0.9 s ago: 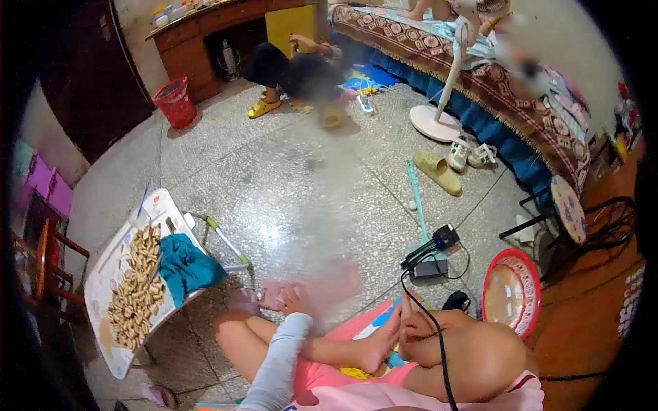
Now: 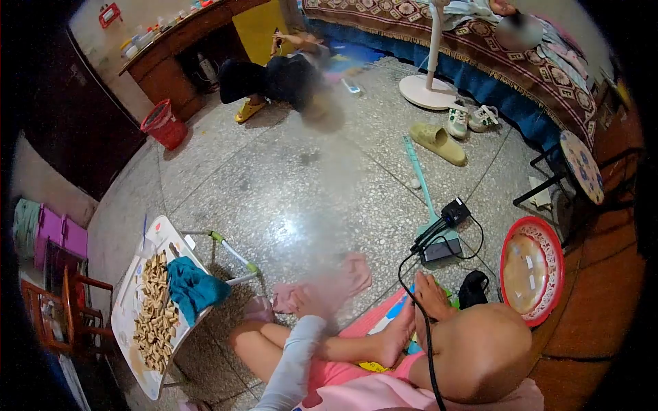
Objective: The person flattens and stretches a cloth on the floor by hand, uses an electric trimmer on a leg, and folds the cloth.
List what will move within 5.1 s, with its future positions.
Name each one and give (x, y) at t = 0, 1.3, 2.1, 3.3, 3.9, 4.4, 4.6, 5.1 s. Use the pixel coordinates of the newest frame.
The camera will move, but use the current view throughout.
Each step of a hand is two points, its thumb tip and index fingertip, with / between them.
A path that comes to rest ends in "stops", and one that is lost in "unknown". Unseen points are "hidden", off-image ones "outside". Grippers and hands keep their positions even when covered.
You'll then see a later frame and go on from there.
pink cloth: (327, 287) (328, 281) (326, 282) (322, 277) (295, 233) (308, 249) (308, 247) (309, 236)
left hand: (329, 305)/(309, 286) (327, 291)/(306, 272) (330, 292)/(308, 273) (279, 257)/(275, 255) (257, 245)/(255, 242) (256, 243)/(251, 238) (276, 254)/(270, 242) (297, 267)/(290, 248)
right hand: (416, 291)/(420, 275) (427, 292)/(428, 286) (437, 265)/(435, 266) (344, 236)/(348, 233) (326, 222)/(330, 217) (335, 204)/(332, 195) (314, 242)/(311, 232) (301, 249)/(294, 237)

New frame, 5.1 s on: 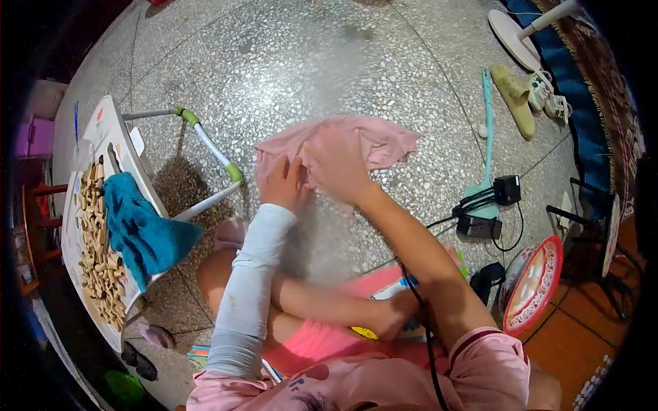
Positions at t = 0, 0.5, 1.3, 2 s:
pink cloth: (335, 146) (313, 106) (310, 90) (322, 136)
left hand: (304, 187)/(300, 158) (301, 188)/(290, 160) (295, 176)/(284, 149) (279, 160)/(272, 141)
right hand: (317, 164)/(312, 142) (299, 113)/(297, 92) (285, 97)/(288, 75) (294, 197)/(290, 173)

